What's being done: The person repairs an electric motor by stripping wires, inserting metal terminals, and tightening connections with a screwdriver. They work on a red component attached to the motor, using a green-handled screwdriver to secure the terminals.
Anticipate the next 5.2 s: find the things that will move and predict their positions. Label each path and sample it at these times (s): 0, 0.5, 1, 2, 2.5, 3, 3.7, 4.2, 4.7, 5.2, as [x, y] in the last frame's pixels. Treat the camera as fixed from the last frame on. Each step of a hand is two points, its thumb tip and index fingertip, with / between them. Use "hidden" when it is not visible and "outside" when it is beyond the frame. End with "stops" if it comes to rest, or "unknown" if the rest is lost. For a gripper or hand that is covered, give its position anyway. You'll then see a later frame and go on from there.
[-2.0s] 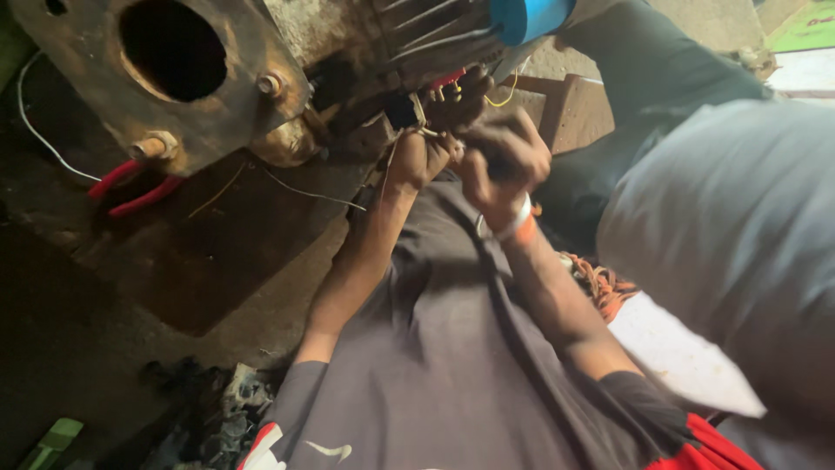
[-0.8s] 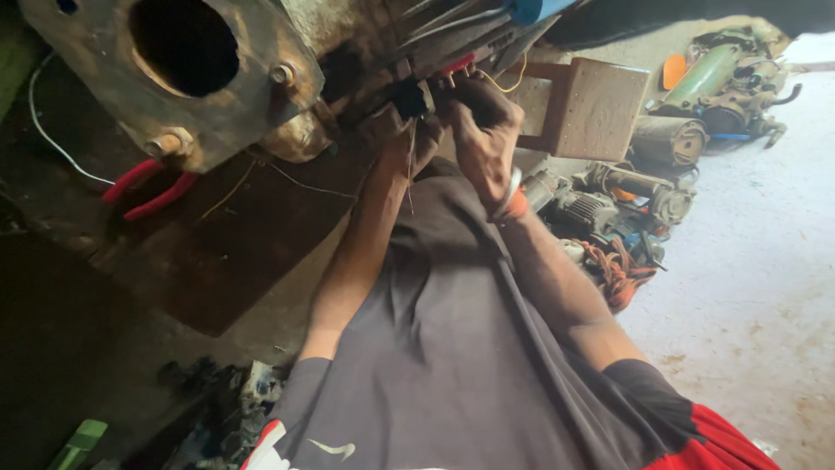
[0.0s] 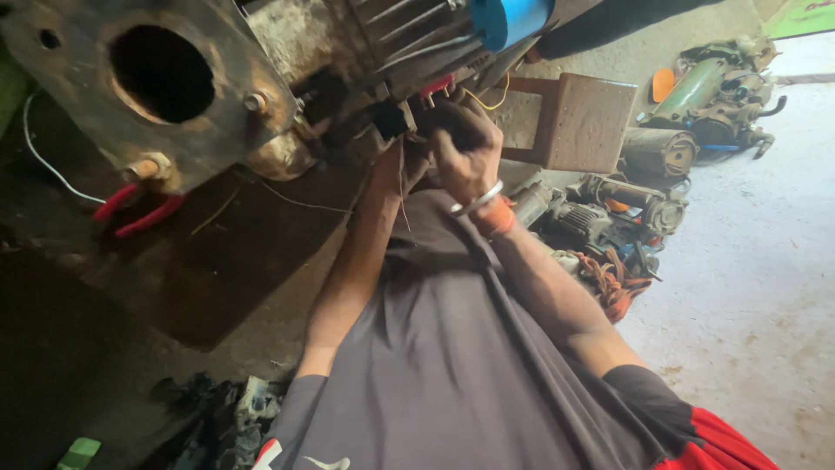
thin motor lead wires: [402, 157] [411, 154] [455, 161] stops
left hand: [413, 124]/[418, 114] [411, 127]/[425, 129] [449, 194]/[457, 213] [380, 216]/[394, 230] [383, 219]/[401, 234] [413, 189]/[446, 188] [427, 181]/[442, 197] [422, 185]/[433, 204] [421, 182]/[433, 203] [425, 178]/[440, 198]
right hand: [446, 139]/[439, 119] [463, 110]/[474, 91] [477, 99]/[485, 91] [492, 88]/[503, 90] [479, 100]/[489, 95] [480, 115]/[491, 109] [487, 125]/[497, 109] [484, 103]/[499, 94] [486, 105]/[503, 101] [498, 88]/[499, 94]

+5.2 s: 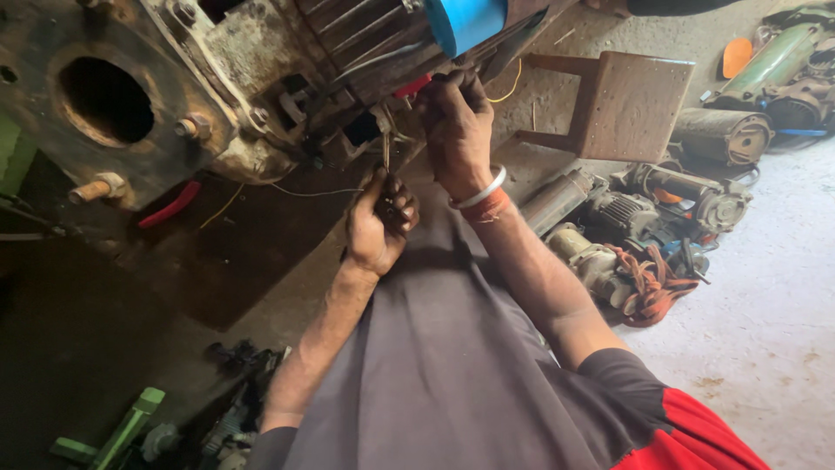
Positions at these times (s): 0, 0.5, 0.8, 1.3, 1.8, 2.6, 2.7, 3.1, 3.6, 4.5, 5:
left hand: [376, 172]/[391, 192] [378, 170]/[391, 189] [379, 172]/[407, 165] [382, 166]/[403, 161] [379, 172]/[402, 177] [382, 170]/[403, 182] [383, 171]/[404, 181] [384, 171]/[404, 176] [376, 171]/[396, 175] stops
right hand: [443, 83]/[445, 90] [438, 84]/[443, 81] [443, 128]/[457, 123] [416, 138]/[419, 126] [421, 106]/[428, 105] [424, 109]/[427, 96] [421, 108]/[425, 98] [410, 104]/[430, 107] [422, 106]/[434, 100] [431, 104]/[446, 97] [426, 107]/[441, 102]

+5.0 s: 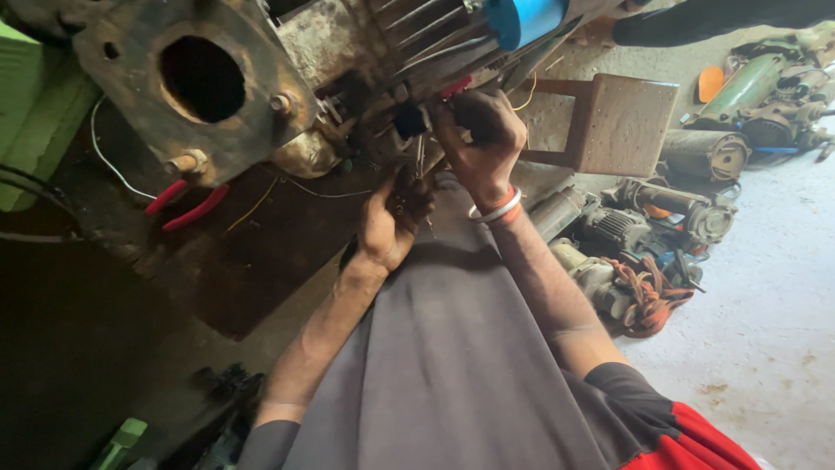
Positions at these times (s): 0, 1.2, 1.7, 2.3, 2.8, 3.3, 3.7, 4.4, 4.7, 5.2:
left hand: [389, 175]/[408, 174] [388, 176]/[408, 175] [384, 171]/[406, 178] [398, 181]/[401, 205] [403, 190]/[405, 216] [408, 184]/[413, 208] [410, 186]/[414, 211] [399, 191]/[406, 214] [388, 201]/[412, 197] [353, 194]/[363, 218]
right hand: [441, 106]/[455, 101] [441, 118]/[456, 107] [421, 199]/[427, 181] [449, 88]/[461, 101] [455, 82]/[458, 87] [449, 98]/[459, 96] [459, 101]/[458, 104] [453, 110]/[458, 108] [477, 167]/[487, 157] [462, 154]/[468, 136]

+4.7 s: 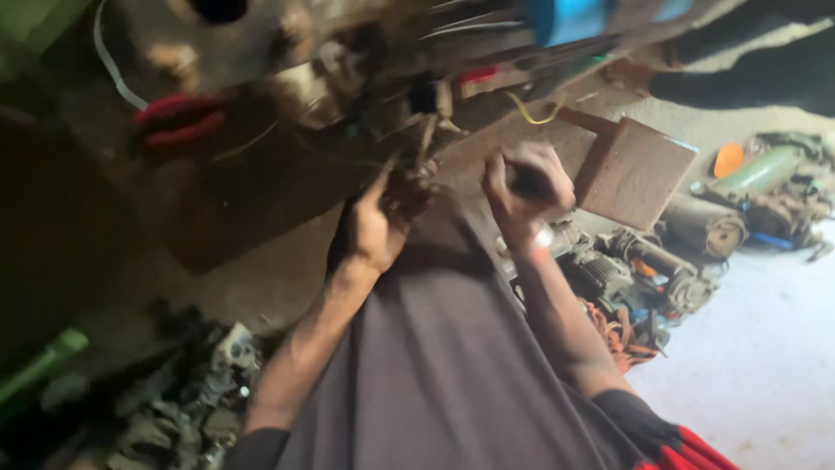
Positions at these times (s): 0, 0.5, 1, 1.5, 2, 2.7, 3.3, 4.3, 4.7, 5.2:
thin motor lead wires: [428, 134] [428, 134] [428, 134] [428, 134] [461, 116] [459, 115] [469, 97] stops
left hand: [382, 172]/[408, 175] [348, 156]/[352, 183] [334, 135]/[319, 138] [328, 144]/[315, 149] [454, 88]/[455, 79] [445, 88]/[440, 89] [462, 102]/[456, 91] [457, 103]/[461, 90] [452, 106]/[456, 98] [464, 91]/[456, 97]
right hand: [484, 161]/[497, 154] [472, 144]/[483, 128] [504, 120]/[507, 105] [476, 132]/[478, 117] [498, 113]/[494, 104] [484, 90]/[487, 73] [480, 75]/[483, 61] [486, 82]/[478, 77] [476, 78]/[472, 70] [481, 87]/[485, 74]

